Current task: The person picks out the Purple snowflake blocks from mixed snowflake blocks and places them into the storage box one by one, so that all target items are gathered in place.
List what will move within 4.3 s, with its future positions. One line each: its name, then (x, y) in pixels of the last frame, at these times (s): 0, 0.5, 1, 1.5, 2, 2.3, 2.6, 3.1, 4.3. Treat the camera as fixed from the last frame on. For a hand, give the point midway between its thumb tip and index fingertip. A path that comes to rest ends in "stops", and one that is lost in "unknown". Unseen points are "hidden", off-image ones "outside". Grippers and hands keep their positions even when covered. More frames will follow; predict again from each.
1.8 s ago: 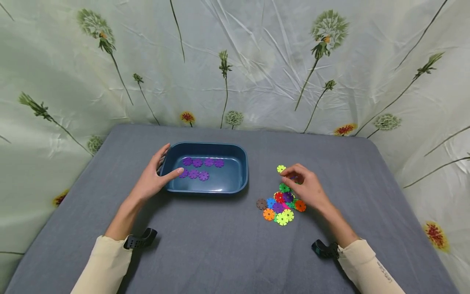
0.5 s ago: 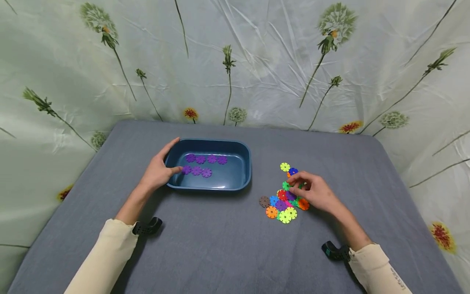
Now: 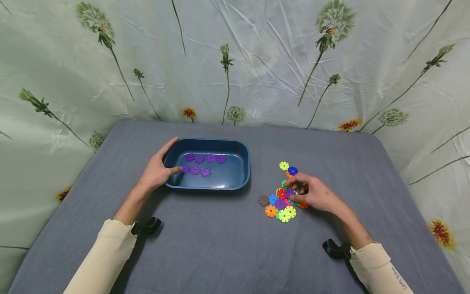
purple snowflake block: (290, 194) (290, 193) (286, 189) (282, 180) (274, 174) (262, 171) (257, 167) (253, 164) (237, 155)
right hand: (287, 195) (287, 193) (283, 190) (279, 181) (272, 174) (260, 170) (255, 167) (251, 162) (235, 154)

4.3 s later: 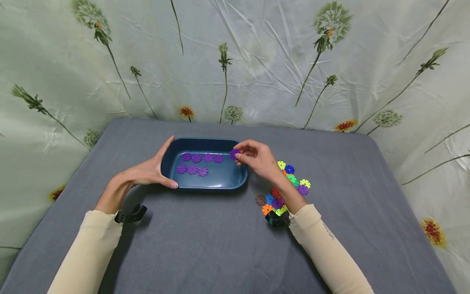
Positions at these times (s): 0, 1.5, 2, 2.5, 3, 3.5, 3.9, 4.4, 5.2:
purple snowflake block: (235, 154) (218, 157) (215, 157) (216, 162) (217, 166) stops
right hand: (232, 154) (215, 156) (212, 156) (213, 161) (213, 163) (213, 161) (215, 155) (224, 156) (243, 163)

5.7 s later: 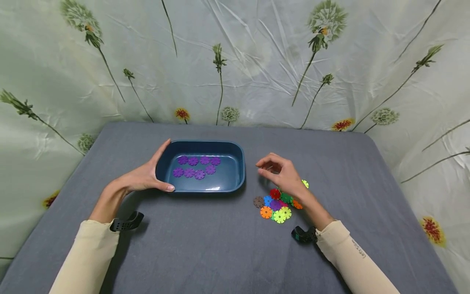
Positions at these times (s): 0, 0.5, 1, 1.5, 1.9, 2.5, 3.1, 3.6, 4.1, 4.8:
purple snowflake block: (275, 205) (275, 205) (275, 205) (275, 205) (275, 205) (273, 205) (274, 205) (274, 200) (271, 190) (258, 169)
right hand: (256, 169) (262, 179) (266, 193) (267, 201) (269, 204) (271, 205) (273, 208) (272, 201) (268, 190) (256, 169)

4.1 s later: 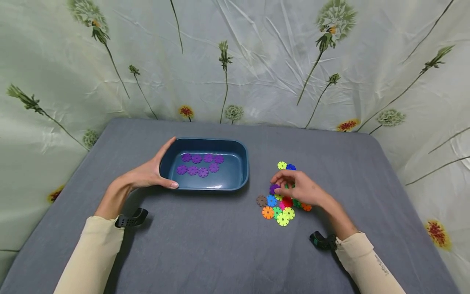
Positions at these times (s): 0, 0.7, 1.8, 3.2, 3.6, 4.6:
purple snowflake block: (275, 189) (263, 168) (249, 162) (235, 156) (232, 156) (220, 162)
right hand: (272, 190) (261, 169) (248, 161) (232, 156) (230, 156) (218, 161)

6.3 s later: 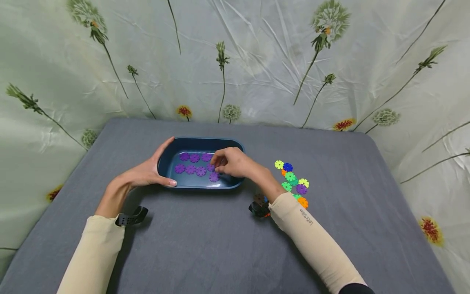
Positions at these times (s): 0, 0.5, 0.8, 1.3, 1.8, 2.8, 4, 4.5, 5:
right hand: (211, 169) (218, 161) (227, 158) (236, 159) (247, 161) (268, 173) (294, 187) stops

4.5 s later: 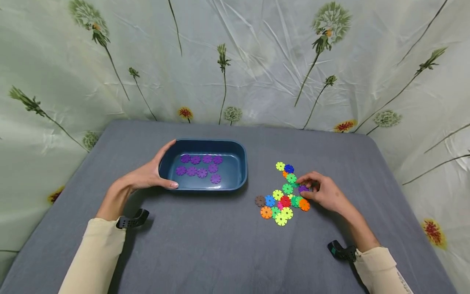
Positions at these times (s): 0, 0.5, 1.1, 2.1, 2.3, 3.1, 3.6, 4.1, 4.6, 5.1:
purple snowflake block: (303, 189) (303, 188) (304, 184) (287, 178) (282, 179) (267, 172) (260, 169) (251, 163) (245, 160) (239, 154)
right hand: (299, 190) (299, 188) (299, 187) (285, 179) (281, 179) (267, 172) (259, 168) (251, 162) (244, 157) (239, 153)

